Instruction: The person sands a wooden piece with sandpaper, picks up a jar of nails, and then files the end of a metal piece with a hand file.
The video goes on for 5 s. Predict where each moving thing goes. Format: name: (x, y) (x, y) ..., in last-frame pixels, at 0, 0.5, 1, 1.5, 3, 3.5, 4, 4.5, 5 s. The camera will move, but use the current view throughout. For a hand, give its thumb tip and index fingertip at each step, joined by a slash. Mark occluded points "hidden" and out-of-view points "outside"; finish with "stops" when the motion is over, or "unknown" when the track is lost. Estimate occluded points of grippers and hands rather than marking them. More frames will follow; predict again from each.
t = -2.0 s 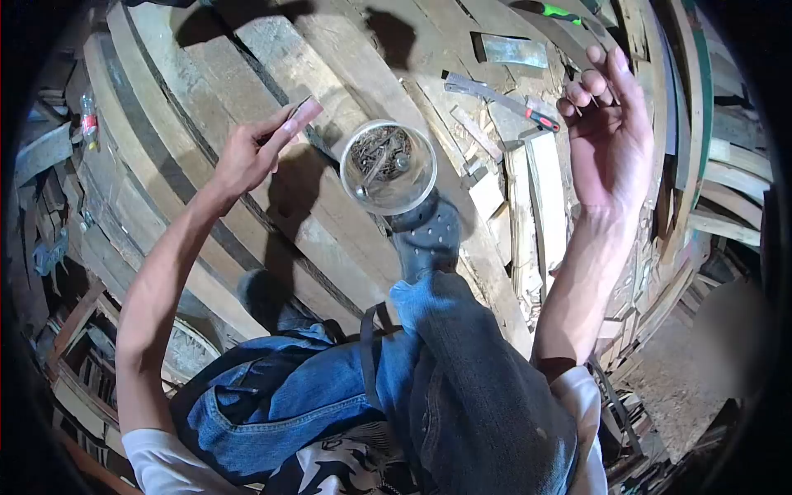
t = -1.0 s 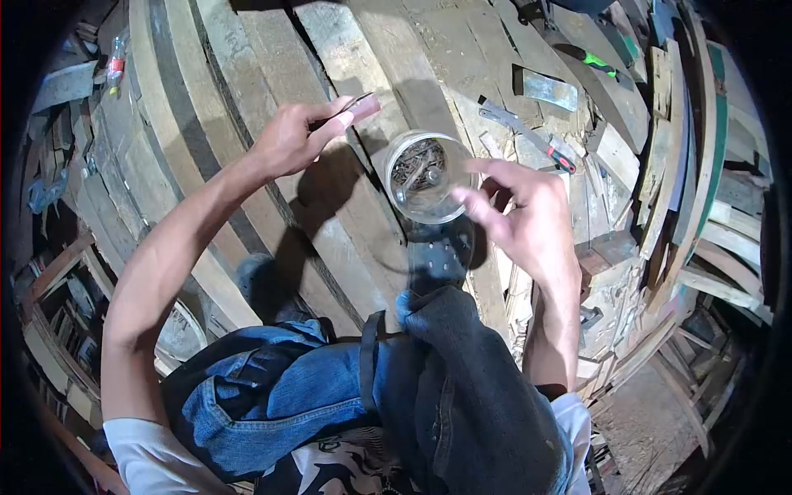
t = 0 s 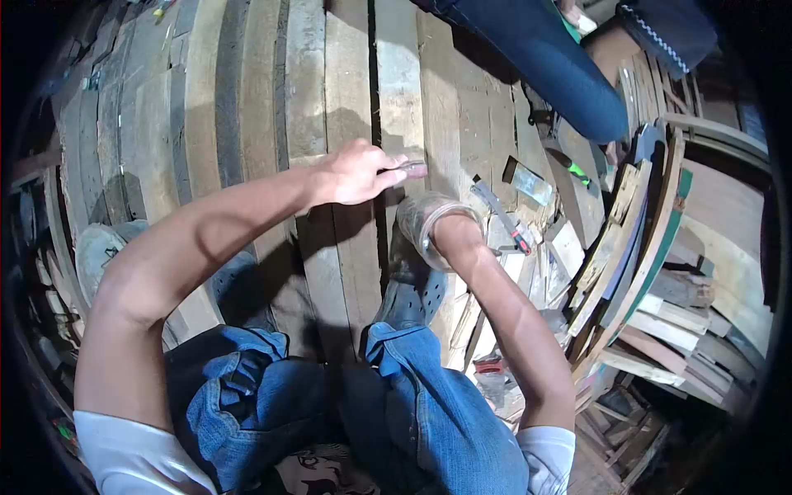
wooden stick wrapped in sandpaper: (403, 171) (396, 183) (392, 189) (391, 189) (417, 201) (408, 176) (390, 168) (385, 159) (359, 154)
silver combination wrench: hidden hidden hidden hidden hidden hidden (469, 277) (454, 177) (428, 157)
left hand: (399, 174)/(403, 160) (393, 188)/(396, 174) (394, 190)/(394, 176) (393, 194)/(398, 179) (418, 203)/(418, 191) (411, 181)/(409, 168) (392, 173)/(389, 156) (390, 168)/(382, 147) (362, 159)/(361, 143)
right hand: (425, 221)/(413, 207) (435, 216)/(434, 212) (430, 216)/(430, 210) (426, 221)/(428, 220) (434, 231)/(431, 220) (473, 262)/(477, 246) (468, 271)/(456, 260) (475, 140)/(469, 160) (454, 160)/(455, 163)

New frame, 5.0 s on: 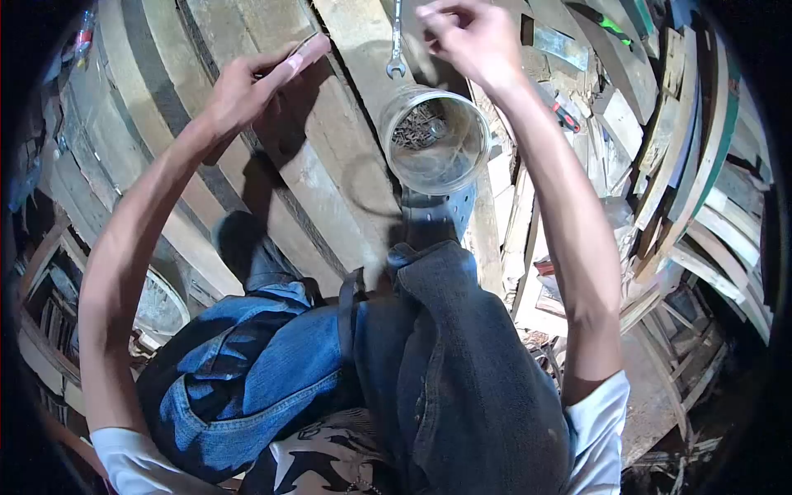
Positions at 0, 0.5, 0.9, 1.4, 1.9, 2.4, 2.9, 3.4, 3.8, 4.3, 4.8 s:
wooden stick wrapped in sandpaper: (297, 58) (306, 51) (314, 58) (330, 51) (333, 56) (333, 56) (338, 62) (335, 73) (343, 76) (343, 79) (351, 73)
left hand: (296, 63)/(299, 45) (305, 58)/(304, 43) (310, 63)/(308, 46) (331, 58)/(326, 40) (331, 62)/(330, 43) (330, 63)/(335, 44) (336, 67)/(336, 52) (338, 76)/(338, 68) (339, 83)/(344, 66) (340, 85)/(351, 66) (345, 79)/(348, 59)
right hand: (418, 17)/(428, 22) (474, 141)/(469, 129) (538, 126)/(537, 124) (486, 133)/(486, 121) (495, 126)/(497, 111) (483, 141)/(488, 129) (437, 154)/(435, 155) (421, 137)/(419, 130) (427, 133)/(430, 131) (428, 126)/(420, 117) (489, 173)/(493, 166)

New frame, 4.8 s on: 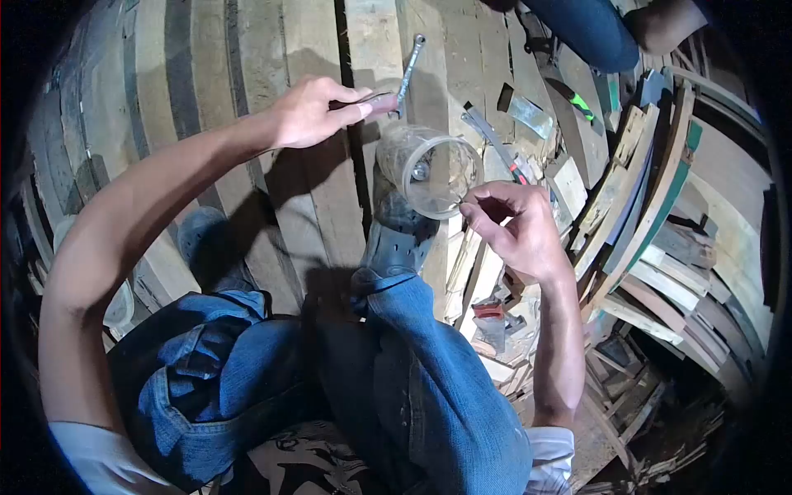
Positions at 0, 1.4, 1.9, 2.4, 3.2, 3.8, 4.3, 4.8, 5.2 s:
small metal nail: (455, 205) (454, 213) (455, 206) (459, 199) (551, 195) (545, 201) (545, 206) hidden hidden
left hand: (365, 111)/(367, 93) (369, 104)/(362, 89) (368, 109)/(366, 97) (372, 111)/(370, 98) (370, 113)/(367, 97) (366, 118)/(360, 109) (363, 117)/(362, 106) (361, 122)/(357, 108) (370, 123)/(366, 113)
right hand: (470, 212)/(472, 207) (455, 223)/(452, 224) (454, 225)/(461, 220) (456, 210)/(461, 213) (566, 200)/(548, 185) (571, 194)/(549, 191) (565, 194)/(540, 208) (560, 202)/(530, 201) (501, 195)/(507, 189)

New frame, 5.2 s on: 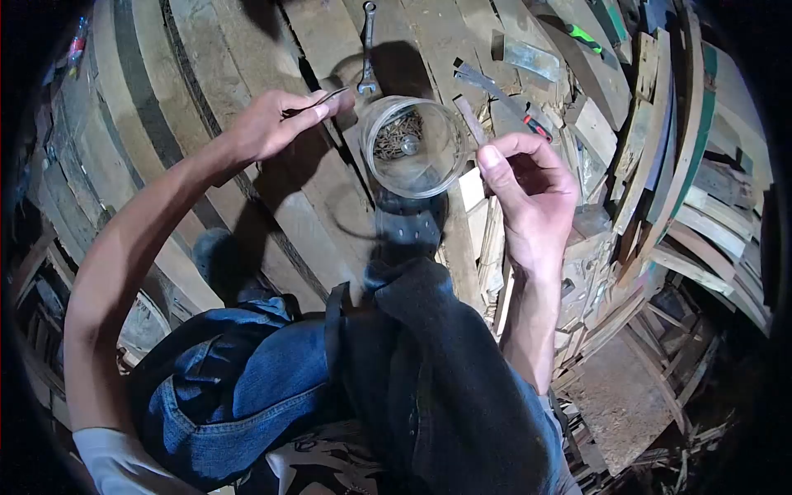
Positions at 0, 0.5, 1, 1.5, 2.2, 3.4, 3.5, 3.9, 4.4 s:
wooden stick wrapped in sandpaper: (324, 105) (323, 100) (307, 73) (303, 82) (331, 138) (375, 128) (380, 129) (415, 131) (432, 133)
clear plastic jar of nails: (412, 144) (413, 144) (419, 104) (442, 50) hidden hidden hidden hidden hidden
left hand: (330, 111)/(331, 100) (324, 106)/(328, 97) (310, 69)/(309, 64) (310, 81)/(306, 72) (333, 134)/(332, 147) (368, 142)/(393, 123) (375, 142)/(405, 109) (382, 153)/(425, 104) (417, 157)/(468, 107)
right hand: (478, 156)/(487, 147) (442, 155)/(454, 129) (482, 127)/(495, 97) (502, 74)/(505, 65) (351, 161)/(369, 122) (406, 129)/(404, 113) (411, 129)/(413, 111) (443, 134)/(453, 114) (468, 143)/(476, 121)

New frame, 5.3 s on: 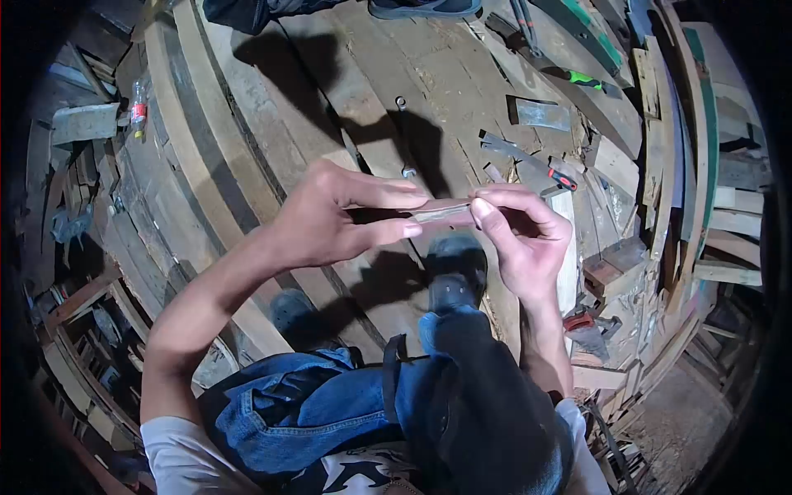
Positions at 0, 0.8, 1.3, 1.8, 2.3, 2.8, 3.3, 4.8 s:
wooden stick wrapped in sandpaper: (433, 215) (437, 213) (438, 215) (425, 226) (431, 228) (424, 224) (395, 274) (426, 257)
left hand: (408, 231)/(420, 197) (398, 229)/(412, 207) (393, 218)/(409, 206) (405, 246)/(418, 210) (414, 249)/(419, 215) (417, 244)/(411, 191) (425, 238)/(425, 289) (437, 268)/(432, 265)
right hand: (477, 208)/(481, 194) (489, 208)/(493, 192) (464, 230)/(484, 192) (446, 223)/(458, 208) (455, 210)/(460, 210) (453, 208)/(479, 182) (432, 237)/(454, 203) (450, 253)/(450, 240)

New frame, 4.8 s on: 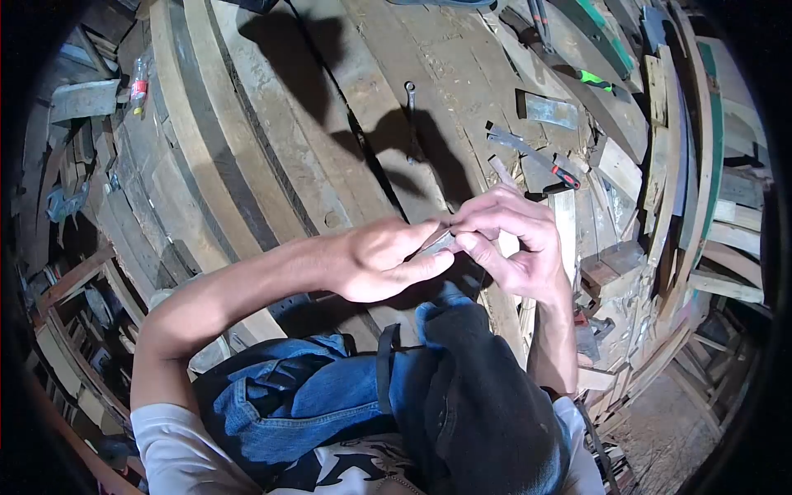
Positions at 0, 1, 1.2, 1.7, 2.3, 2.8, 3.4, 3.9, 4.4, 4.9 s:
wooden stick wrapped in sandpaper: (433, 245) (443, 225) (446, 228) (443, 212) (412, 208) (393, 181) (390, 172) (404, 198) (414, 209) (407, 215)
left hand: (443, 257)/(437, 254) (433, 250)/(448, 212) (431, 248)/(446, 215) (422, 231)/(439, 207) (394, 218)/(410, 192) (385, 191)/(391, 171) (380, 179)/(385, 161) (394, 211)/(401, 185) (412, 223)/(412, 205) (412, 225)/(414, 208)
right hand: (458, 242)/(460, 229) (448, 218)/(456, 199) (447, 226)/(458, 197) (445, 215)/(455, 202) (454, 151)/(455, 146) (441, 104)/(449, 95) (446, 105)/(449, 102) (460, 137)/(460, 135) (436, 151)/(440, 146) (427, 197)/(427, 190)

